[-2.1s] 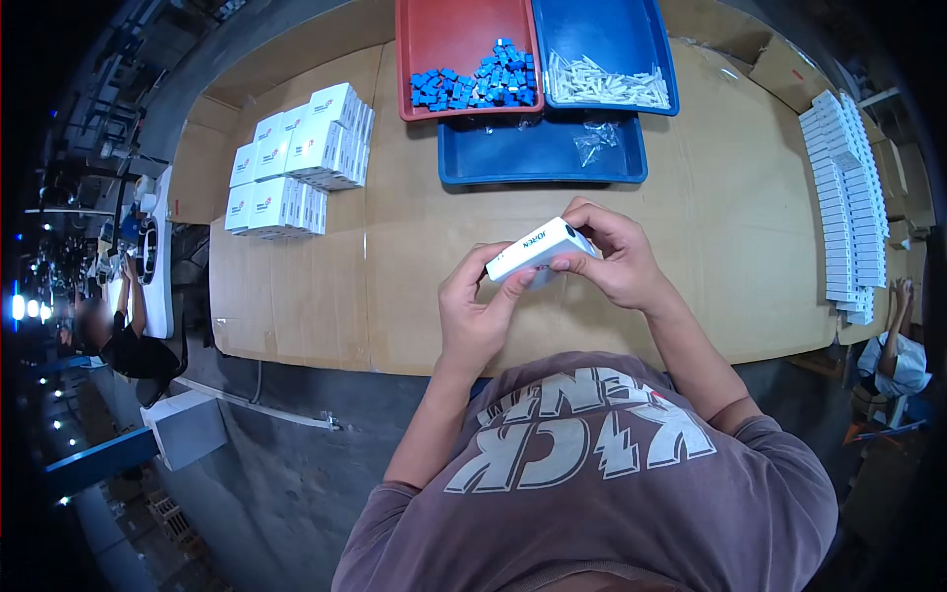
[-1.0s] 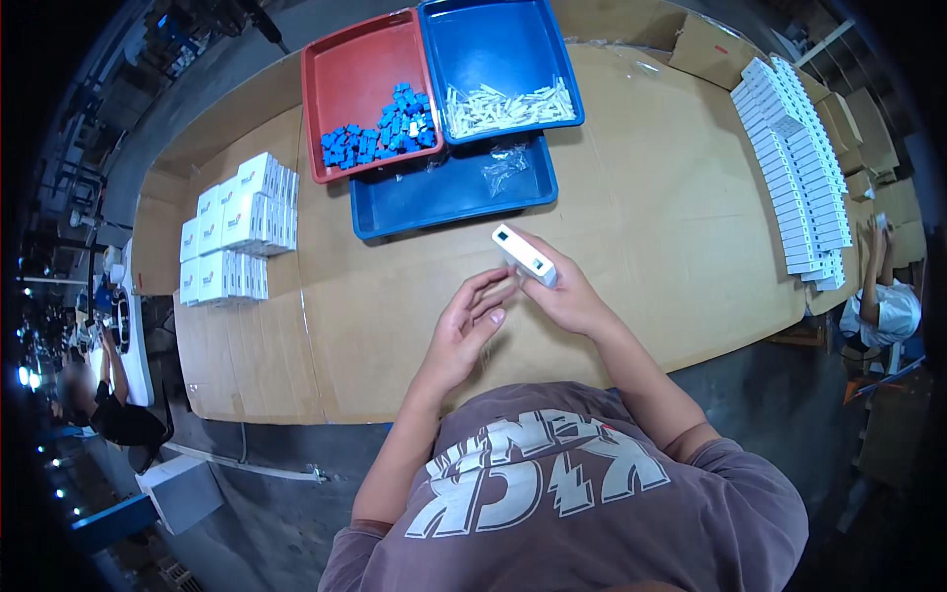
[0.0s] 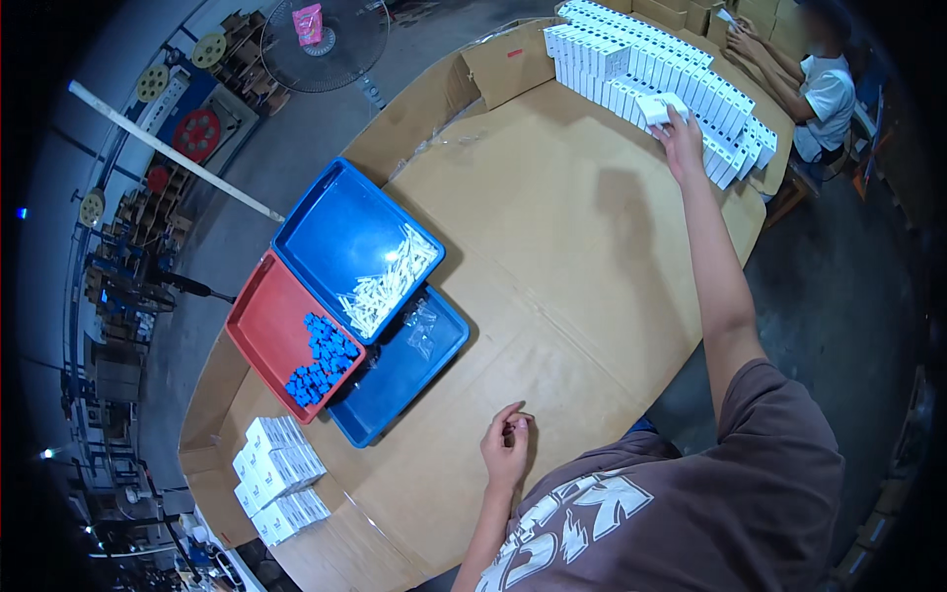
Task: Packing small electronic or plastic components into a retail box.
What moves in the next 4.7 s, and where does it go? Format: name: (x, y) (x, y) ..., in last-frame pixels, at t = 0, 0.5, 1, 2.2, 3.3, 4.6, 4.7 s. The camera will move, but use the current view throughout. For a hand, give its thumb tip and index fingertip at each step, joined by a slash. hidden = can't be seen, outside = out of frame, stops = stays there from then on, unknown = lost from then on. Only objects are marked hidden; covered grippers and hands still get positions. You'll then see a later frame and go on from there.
white square plastic device: (661, 108) (623, 63) (623, 67) hidden hidden (552, 202) (552, 202)
white square device base: (260, 432) (260, 432) (260, 432) (260, 432) (287, 442) (404, 509) (413, 515)
white square device cover with logo: (256, 431) (256, 431) (256, 431) (256, 431) (287, 437) (405, 508) (413, 513)
left hand: (523, 420)/(520, 406) (528, 429)/(522, 415) (532, 430)/(525, 416) (434, 491)/(427, 483) (418, 494)/(421, 479) (395, 502)/(415, 452) (398, 493)/(427, 453)
right hand: (670, 108)/(668, 101) (609, 72)/(638, 56) (598, 72)/(621, 67) (264, 408)/(278, 399) (303, 400)/(299, 404) (436, 502)/(394, 468) (446, 506)/(398, 482)

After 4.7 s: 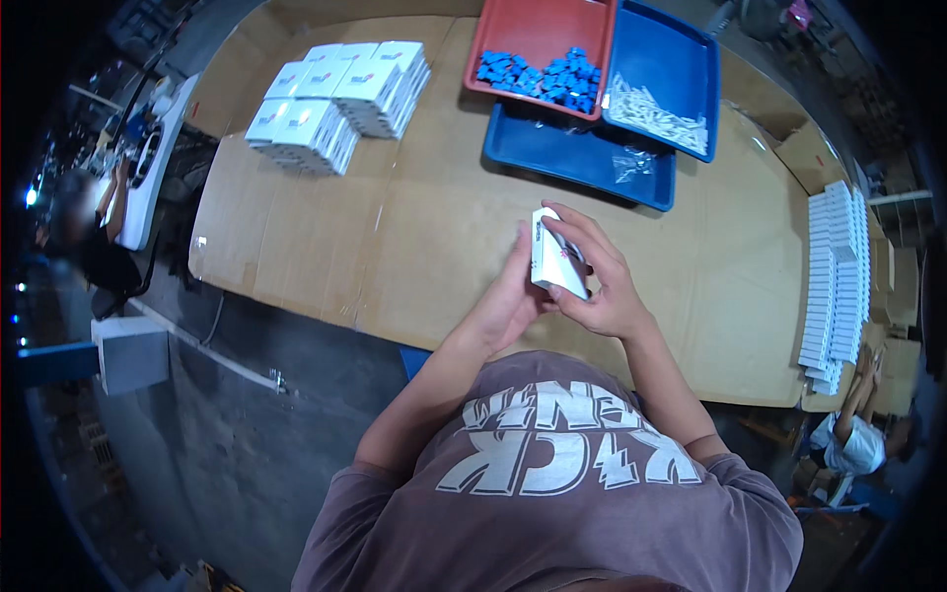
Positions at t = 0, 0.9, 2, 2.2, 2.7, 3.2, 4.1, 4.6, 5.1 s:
white square device base: (550, 258) (543, 261) (551, 247) (539, 261) (558, 257) (566, 233) (536, 227) stops
white square device cover with logo: (561, 256) (553, 259) (561, 247) (550, 259) (569, 256) (577, 232) (548, 227) stops
left hand: (513, 226)/(561, 231) (524, 251)/(559, 245) (563, 265)/(543, 223) (525, 238)/(538, 223) (536, 234)/(567, 237) (540, 213)/(568, 220) (530, 221)/(519, 192) (536, 233)/(520, 190) (543, 241)/(509, 184)
right hand: (551, 286)/(552, 219) (538, 319)/(538, 238) (587, 250)/(555, 208) (548, 305)/(547, 224) (539, 303)/(552, 217) (552, 279)/(564, 200) (544, 267)/(544, 212) (557, 266)/(546, 223) (557, 264)/(542, 219)

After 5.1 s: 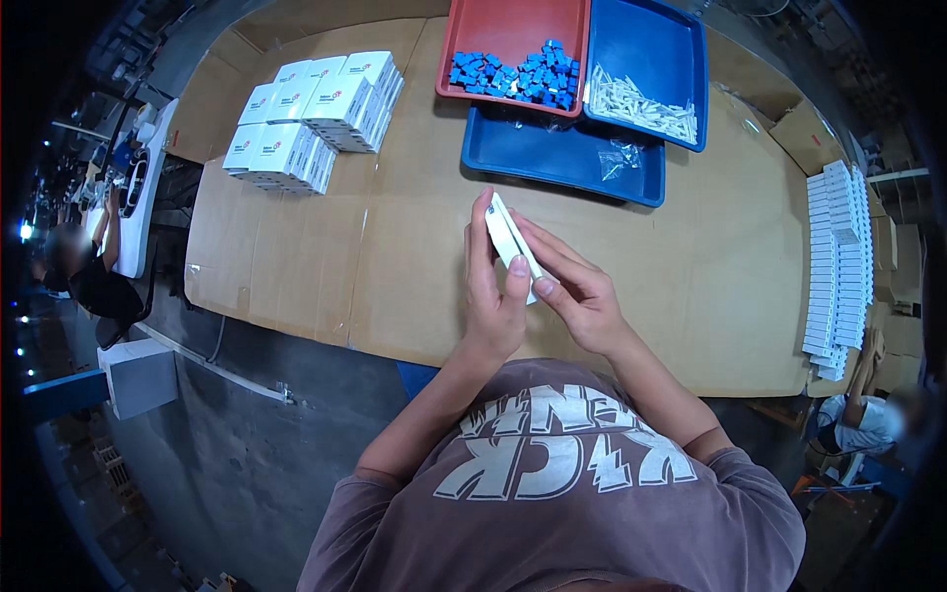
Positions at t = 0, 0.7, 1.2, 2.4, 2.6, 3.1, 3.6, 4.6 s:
white square device base: (509, 247) (508, 258) (505, 269) (496, 276) (501, 250) (531, 282) (533, 283) (515, 240)
white square device cover with logo: (519, 243) (520, 256) (515, 266) (512, 271) (516, 246) (545, 278) (546, 279) (530, 236)
left hand: (521, 257)/(485, 196) (537, 294)/(485, 203) (526, 307)/(489, 219) (497, 323)/(484, 225) (528, 294)/(464, 199) (496, 247)/(554, 236) (503, 248)/(552, 244) (507, 226)/(533, 226)
right hand: (538, 279)/(520, 233) (521, 279)/(512, 233) (506, 290)/(511, 236) (515, 285)/(501, 241) (545, 251)/(511, 231) (529, 336)/(529, 237) (531, 333)/(538, 243) (542, 269)/(539, 226)

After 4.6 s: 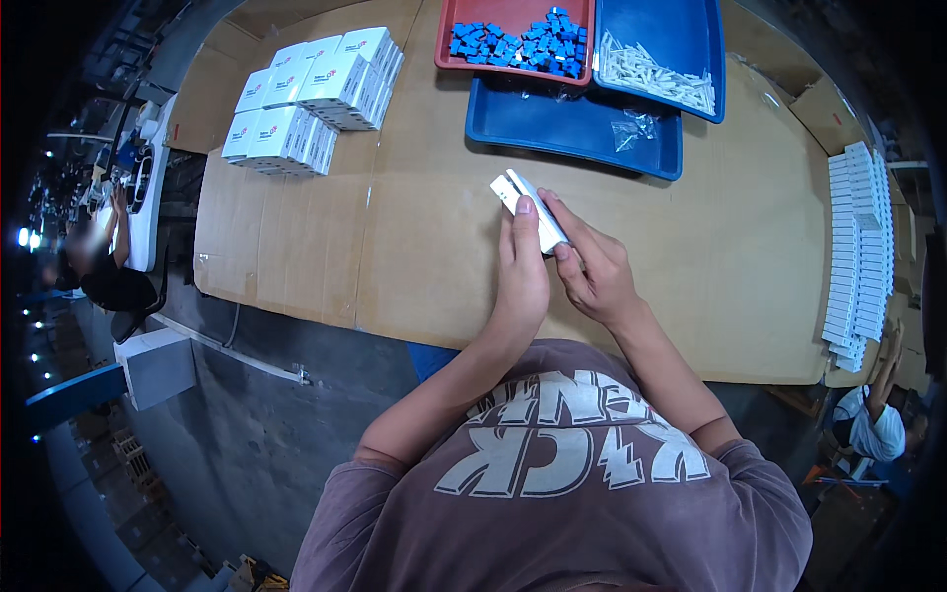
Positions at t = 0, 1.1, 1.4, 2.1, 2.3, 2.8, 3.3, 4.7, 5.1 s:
white square device base: (522, 215) (529, 215) (544, 222) (514, 226) (509, 231) (528, 238) (536, 240) (542, 256) (541, 254)
white square device cover with logo: (539, 210) (544, 211) (557, 218) (532, 225) (527, 230) (545, 238) (547, 238) (555, 251) (554, 250)
left hand: (513, 200)/(542, 200) (565, 250)/(488, 165) (570, 255)/(503, 166) (496, 250)/(495, 173) (481, 265)/(493, 177) (511, 282)/(509, 173) (565, 274)/(515, 181) (505, 214)/(565, 201) (503, 217)/(557, 205)
right hand: (552, 246)/(547, 200) (585, 204)/(553, 195) (559, 234)/(551, 192) (533, 271)/(532, 213) (533, 279)/(530, 217) (567, 216)/(545, 198) (541, 243)/(538, 204) (533, 307)/(529, 216) (534, 307)/(535, 217)

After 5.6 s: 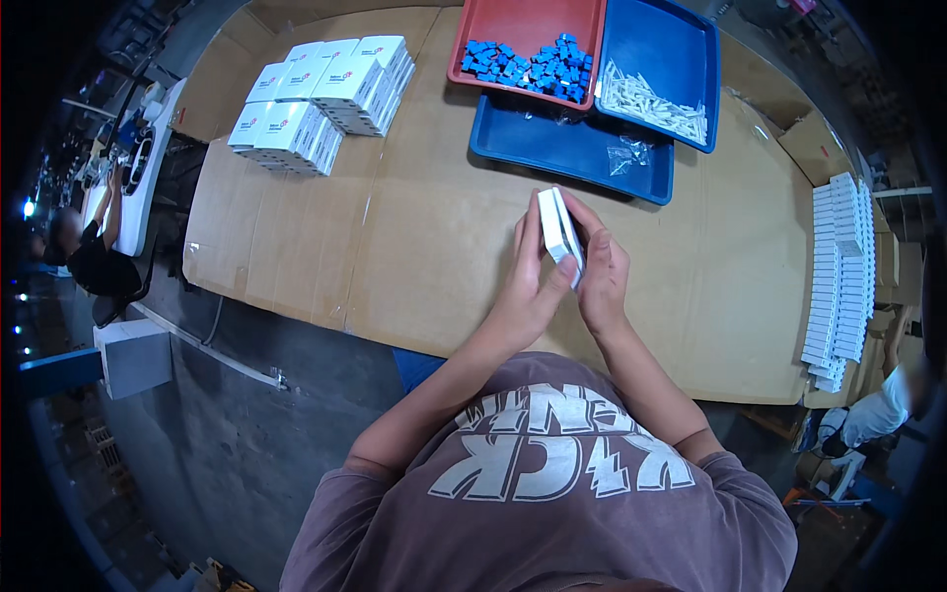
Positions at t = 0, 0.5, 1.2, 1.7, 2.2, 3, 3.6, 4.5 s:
white square device base: (555, 237) (505, 239) (494, 237) (494, 235) (541, 233) (521, 227) (520, 243) (526, 244)
white square device cover with logo: (570, 234) (519, 236) (507, 234) (507, 229) (557, 229) (535, 226) (536, 242) (539, 244)
left hand: (561, 249)/(541, 196) (495, 223)/(510, 209) (484, 224)/(514, 230) (483, 223)/(509, 218) (564, 271)/(525, 186) (503, 242)/(510, 192) (490, 255)/(515, 189) (546, 263)/(523, 202)
right hand: (600, 233)/(564, 198) (538, 275)/(533, 234) (528, 262)/(525, 235) (529, 258)/(521, 230) (551, 236)/(536, 225) (528, 273)/(536, 220) (562, 230)/(525, 232) (532, 247)/(525, 218)

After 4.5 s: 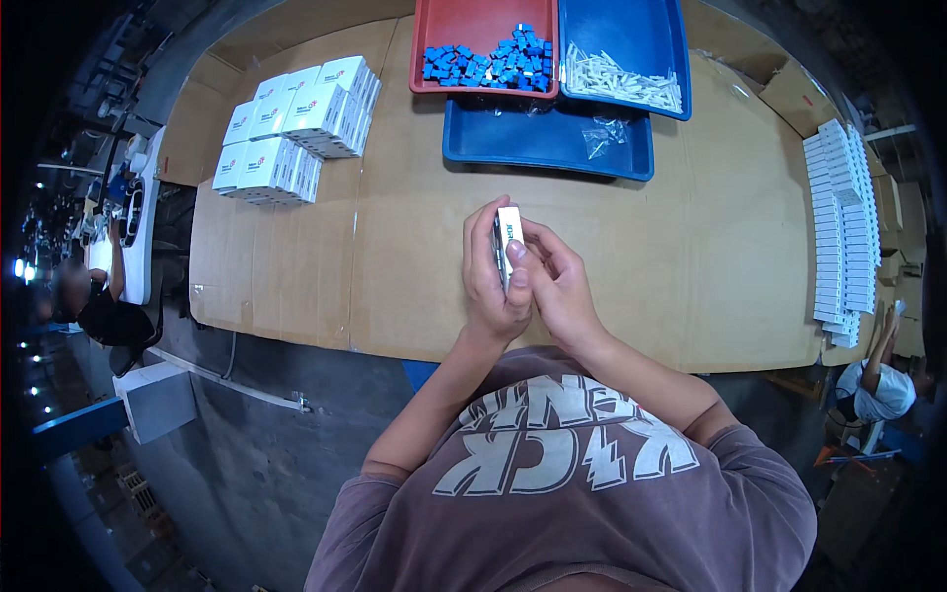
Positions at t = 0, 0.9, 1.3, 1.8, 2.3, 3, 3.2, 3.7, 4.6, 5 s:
white square device base: (505, 246) (502, 243) (528, 273) (521, 248) (496, 260) (513, 226) stops
white square device cover with logo: (516, 244) (514, 239) (539, 270) (588, 206) (582, 295) (574, 234) (574, 234) (574, 234) (574, 234) hidden
small clear plastic bag: (601, 139) (601, 139) (601, 139) (601, 139) (601, 139) (577, 119) (572, 120) (580, 244) (531, 239) (542, 225)
left hand: (526, 261)/(499, 203) (475, 230)/(491, 196) (499, 232)/(545, 224) (478, 223)/(522, 209) (484, 304)/(491, 280) (533, 277)/(522, 244) (531, 278)/(517, 239) (558, 250)/(535, 208) (479, 226)/(485, 226) (542, 253)/(531, 246)
right hand: (513, 246)/(505, 217) (521, 293)/(527, 210) (520, 311)/(509, 233) (579, 203)/(585, 171) (575, 338)/(580, 310) (582, 141)/(584, 131) (581, 130)/(583, 123) (566, 242)/(564, 247) (548, 238)/(544, 236) (544, 227)/(545, 231)

